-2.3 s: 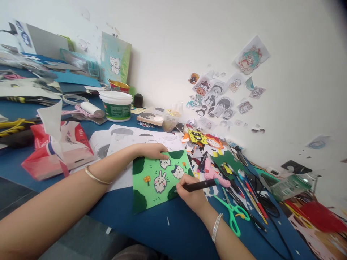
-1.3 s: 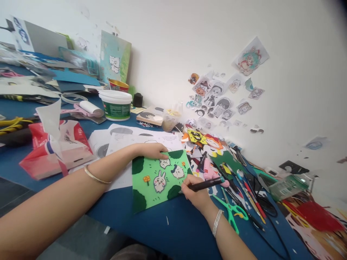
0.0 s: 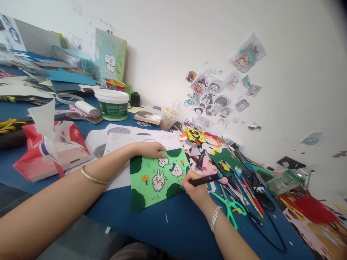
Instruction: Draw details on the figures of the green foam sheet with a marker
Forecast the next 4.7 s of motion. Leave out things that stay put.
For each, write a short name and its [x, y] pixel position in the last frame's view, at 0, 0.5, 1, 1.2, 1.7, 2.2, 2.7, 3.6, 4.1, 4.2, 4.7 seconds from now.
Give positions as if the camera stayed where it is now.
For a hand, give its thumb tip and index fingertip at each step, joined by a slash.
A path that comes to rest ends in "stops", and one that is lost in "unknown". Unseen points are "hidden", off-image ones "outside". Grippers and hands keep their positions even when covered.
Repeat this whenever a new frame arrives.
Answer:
green foam sheet with cartoon figures: [159, 178] [161, 175] [168, 159] [172, 154] [172, 163] stops
black marker: [202, 180] [224, 176] [232, 181] [228, 183] [200, 180] [196, 184] [196, 184] [198, 181] [200, 179] stops
left hand: [168, 157]/[160, 159] [170, 155]/[161, 158] [171, 140]/[167, 145] [172, 136]/[168, 142] [174, 151]/[163, 152] [173, 153]/[162, 152] stops
right hand: [184, 179]/[190, 186] [204, 166]/[207, 175] [216, 161]/[214, 167] [208, 163]/[207, 166] [179, 179]/[186, 185] [177, 183]/[184, 188] [179, 181]/[185, 187] [181, 180]/[188, 185] [183, 178]/[190, 184] stops

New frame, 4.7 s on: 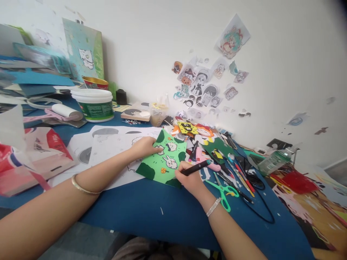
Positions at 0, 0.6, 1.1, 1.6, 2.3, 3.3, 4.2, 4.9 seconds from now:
black marker: [193, 169] [194, 168] [195, 168] [196, 167] [197, 165] [200, 164] [189, 168] [189, 168]
right hand: [178, 171]/[184, 175] [179, 170]/[186, 174] [180, 171]/[187, 174] [181, 171]/[187, 174] [183, 172]/[189, 174] [184, 171]/[190, 175] [170, 176]/[177, 180] [170, 177]/[179, 180]

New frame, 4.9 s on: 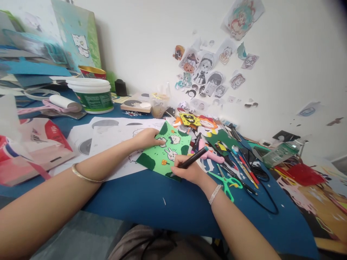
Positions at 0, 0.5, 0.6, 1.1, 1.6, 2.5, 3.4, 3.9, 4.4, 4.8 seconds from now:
black marker: [191, 160] [190, 162] [191, 159] [193, 160] [195, 161] [195, 160] [212, 183] stops
right hand: [172, 169]/[181, 171] [170, 170]/[179, 172] [171, 169]/[181, 172] [175, 170]/[184, 172] [177, 171]/[186, 173] [177, 171]/[185, 174] [195, 177]/[190, 178] [194, 176]/[188, 179] stops

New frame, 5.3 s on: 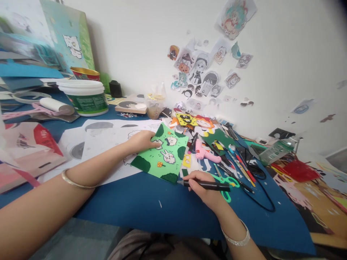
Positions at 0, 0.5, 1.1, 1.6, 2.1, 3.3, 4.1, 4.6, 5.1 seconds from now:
black marker: [206, 185] [206, 184] [186, 161] [186, 161] [189, 161] [191, 164] [194, 162] [197, 159] [196, 161]
right hand: [189, 181]/[183, 184] [189, 180]/[184, 184] [172, 164]/[175, 169] [174, 166]/[175, 171] [179, 166]/[181, 171] [173, 169]/[181, 172] [176, 167]/[183, 171] [181, 166]/[187, 169] [180, 169]/[186, 172]

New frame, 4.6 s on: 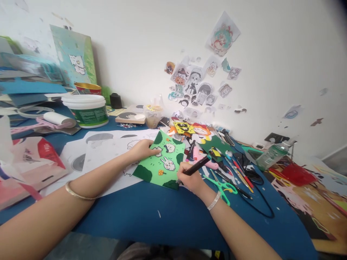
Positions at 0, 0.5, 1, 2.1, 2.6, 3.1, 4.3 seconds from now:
green foam sheet with cartoon figures: [163, 160] [163, 160] [162, 161] [154, 168] [164, 164] [153, 157] [151, 168]
black marker: [195, 167] [194, 169] [195, 168] [206, 160] [211, 161] [203, 163] [195, 169]
left hand: [163, 151]/[151, 151] [162, 151]/[151, 151] [163, 151]/[153, 152] [156, 150]/[146, 153] [138, 155]/[138, 153] [139, 126]/[137, 131] [169, 158]/[167, 150]
right hand: [179, 175]/[185, 178] [178, 177]/[185, 180] [179, 175]/[186, 178] [190, 153]/[194, 147] [198, 150]/[203, 147] [192, 150]/[195, 147] [178, 170]/[178, 165]

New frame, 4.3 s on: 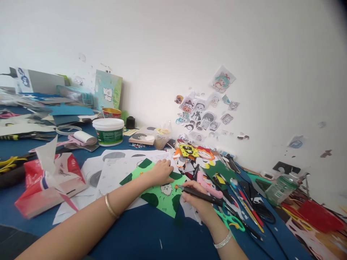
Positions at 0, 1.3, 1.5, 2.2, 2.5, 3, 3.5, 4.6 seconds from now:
black marker: [200, 195] [212, 192] [211, 192] [223, 193] [231, 192] [228, 190] [227, 191] [226, 193]
black marker cap: hidden hidden hidden [134, 132] [119, 123] hidden hidden [131, 141]
left hand: [175, 181]/[173, 172] [170, 196]/[172, 190] [165, 208]/[166, 204] [134, 121]/[130, 132] [111, 112]/[116, 121] [137, 149]/[135, 149] [136, 181]/[136, 179] [136, 128]/[138, 140]
right hand: [183, 194]/[183, 189] [203, 180]/[196, 180] [201, 178]/[196, 180] [211, 174]/[209, 174] [218, 174]/[221, 172] [220, 174]/[217, 174] [216, 174]/[213, 174] [211, 174]/[205, 176]

